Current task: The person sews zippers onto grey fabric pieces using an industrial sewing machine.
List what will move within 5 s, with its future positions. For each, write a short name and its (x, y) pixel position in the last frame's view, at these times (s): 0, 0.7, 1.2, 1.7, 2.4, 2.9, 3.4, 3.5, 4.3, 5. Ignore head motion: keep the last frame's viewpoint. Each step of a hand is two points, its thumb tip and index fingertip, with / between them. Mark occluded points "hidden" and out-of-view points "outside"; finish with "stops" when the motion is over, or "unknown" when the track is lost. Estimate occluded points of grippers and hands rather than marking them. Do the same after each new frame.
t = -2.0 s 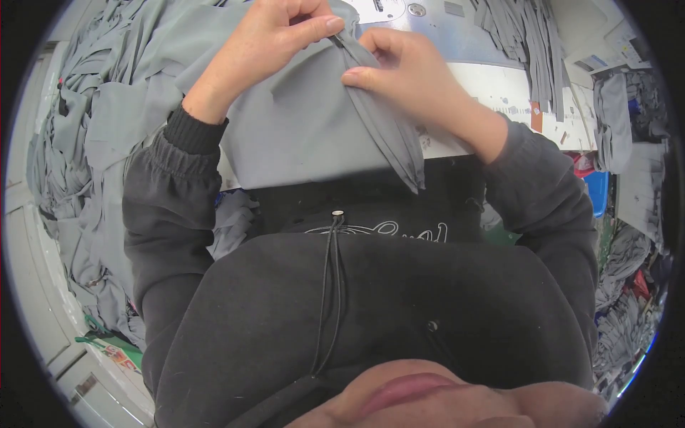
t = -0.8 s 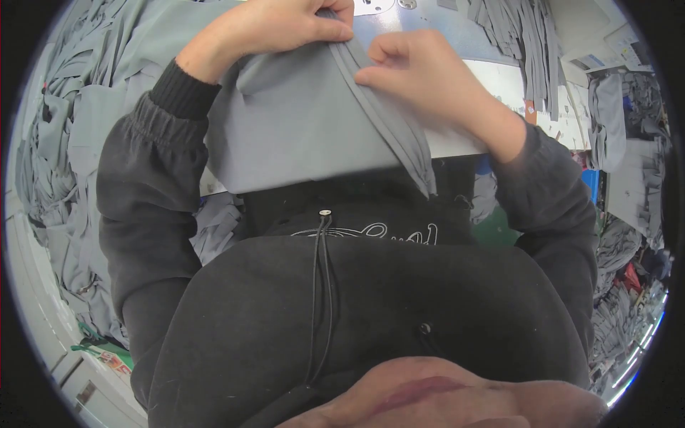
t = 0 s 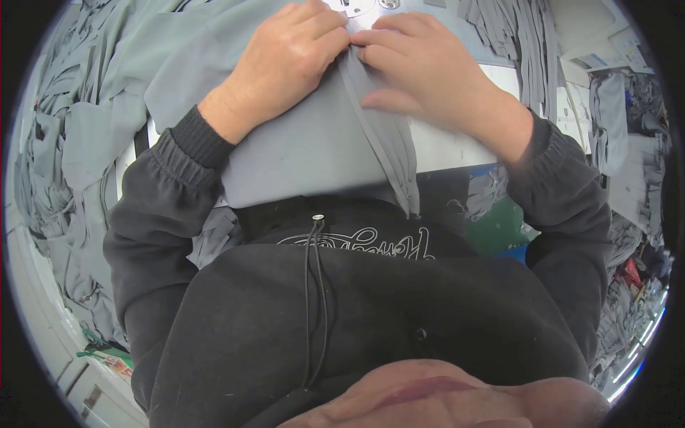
grey fabric piece with zipper: (316, 137) (317, 119) (320, 120) (318, 117) (292, 73) (298, 73) (257, 148) (258, 141) (256, 154) (271, 155)
left hand: (334, 27)/(331, 46) (323, 9)/(342, 5) (317, 22)/(342, 12) (317, 19)/(345, 9) outside outside (266, 58)/(279, 17) (270, 48)/(266, 57) (254, 33)/(243, 59) (233, 47)/(230, 77)
right hand: (367, 101)/(386, 71) (374, 25)/(365, 22) (375, 26)/(370, 30) (376, 19)/(381, 29) (384, 26)/(373, 34) (375, 22)/(357, 19) (324, 92)/(322, 77) (320, 73)/(335, 69) (266, 51)/(296, 52) (285, 53)/(307, 55)

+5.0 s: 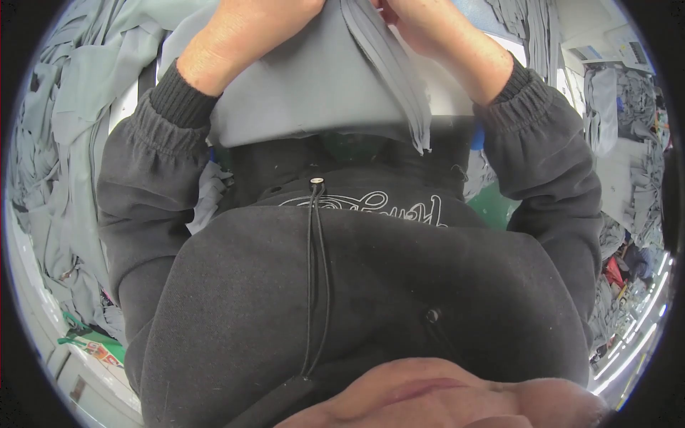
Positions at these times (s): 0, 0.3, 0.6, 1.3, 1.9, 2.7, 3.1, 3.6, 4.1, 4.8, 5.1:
grey fabric piece with zipper: (316, 77) (332, 74) (348, 75) (319, 73) (378, 80) (305, 82) (329, 100) (321, 105) (321, 106) (310, 114) (309, 121)
left hand: outside outside outside (267, 24)/outside (291, 13)/outside outside (304, 41)/(318, 33) (303, 30)/(309, 30) (314, 18)/outside (307, 33)/(289, 45) (303, 52)/(279, 62)
right hand: outside outside outside (428, 111)/(447, 109) (505, 145)/(532, 149) (424, 114)/(436, 122) (370, 70)/(358, 54) (343, 67)/(344, 57) (352, 69)/(343, 13) (385, 40)/(401, 50) (420, 41)/(435, 55)

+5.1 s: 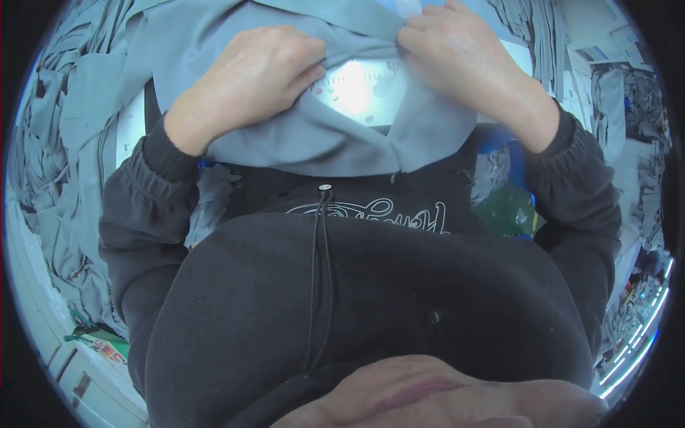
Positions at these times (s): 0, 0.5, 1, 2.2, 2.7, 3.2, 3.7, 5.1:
grey fabric piece with zipper: (316, 128) (355, 92) (372, 87) (367, 99) (371, 100) (370, 104) (377, 105) (382, 105)
left hand: (308, 59)/(284, 69) (350, 10)/(339, 7) (406, 10)/(338, 3) (408, 25)/(361, 24) (389, 34)/(351, 28) (379, 38)/(351, 42) (390, 49)/(369, 54) (404, 26)/(361, 43)
right hand: (426, 45)/(441, 60) (450, 59)/(430, 59) (408, 16)/(392, 18) (402, 21)/(406, 25) (395, 42)/(400, 45) (389, 63)/(374, 46) (407, 79)/(393, 62) (404, 38)/(386, 45)

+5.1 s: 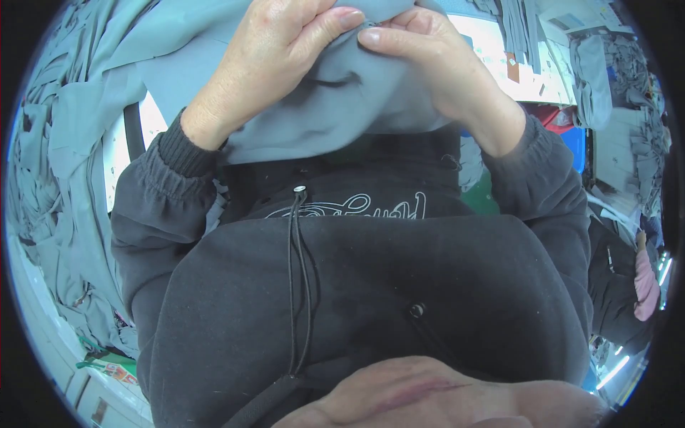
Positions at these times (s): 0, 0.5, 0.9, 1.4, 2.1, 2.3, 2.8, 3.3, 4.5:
grey fabric piece with zipper: (342, 96) (342, 98) (348, 99) (349, 95) (353, 93) (355, 92) (351, 95) (348, 94) (282, 95)
left hand: (355, 15)/(313, 39) (343, 23)/(300, 37) (335, 26)/(305, 19) (322, 31)/(295, 10) (332, 22)/(298, 21) (352, 19)/(305, 30) (354, 29)/(311, 35) (335, 31)/(297, 33) (220, 54)/(241, 25)
right hand: (355, 26)/(339, 36) (360, 24)/(358, 30) (362, 15)/(367, 19) (366, 20)/(370, 25) (375, 24)/(368, 35) (371, 14)/(398, 47) (372, 50)/(337, 27) (370, 32)/(349, 22) (344, 65)/(303, 26)

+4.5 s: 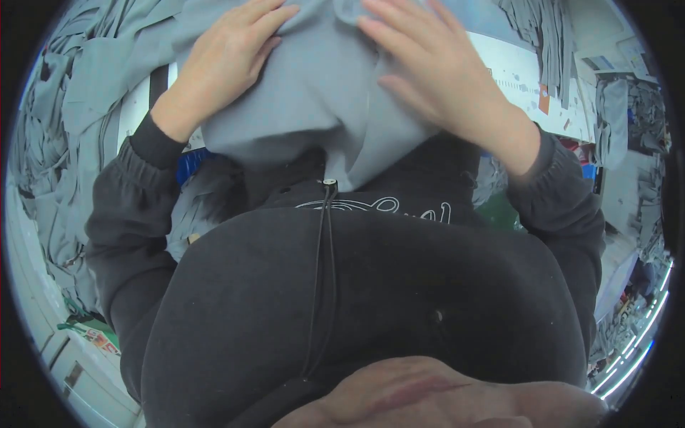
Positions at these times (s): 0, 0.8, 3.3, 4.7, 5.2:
grey fabric piece with zipper: (326, 86) (321, 113) hidden (323, 98) (326, 98)
left hand: (268, 32)/(296, 8) (337, 57)/(337, 50) unknown
right hand: (393, 68)/(364, 22) (388, 75)/(370, 77) unknown

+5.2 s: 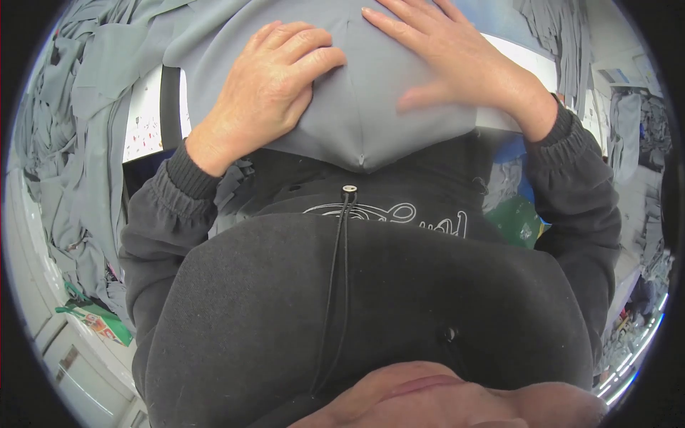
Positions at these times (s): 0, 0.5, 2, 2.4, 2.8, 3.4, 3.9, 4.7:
grey fabric piece with zipper: (348, 91) (344, 83) (374, 109) (373, 108) (390, 105) (380, 94) (372, 2) (278, 25)
left hand: (298, 65)/(334, 61) (270, 66)/(295, 63) (325, 83)/(333, 102) (330, 87)/(337, 106) (357, 80)/(365, 91) outside unknown
right hand: (399, 93)/(366, 9) (399, 96)/(359, 9) (446, 122)/(433, 118) (444, 120)/(430, 124) (437, 129)/(429, 119) (411, 162)/(410, 131) (510, 104)/(515, 98) outside

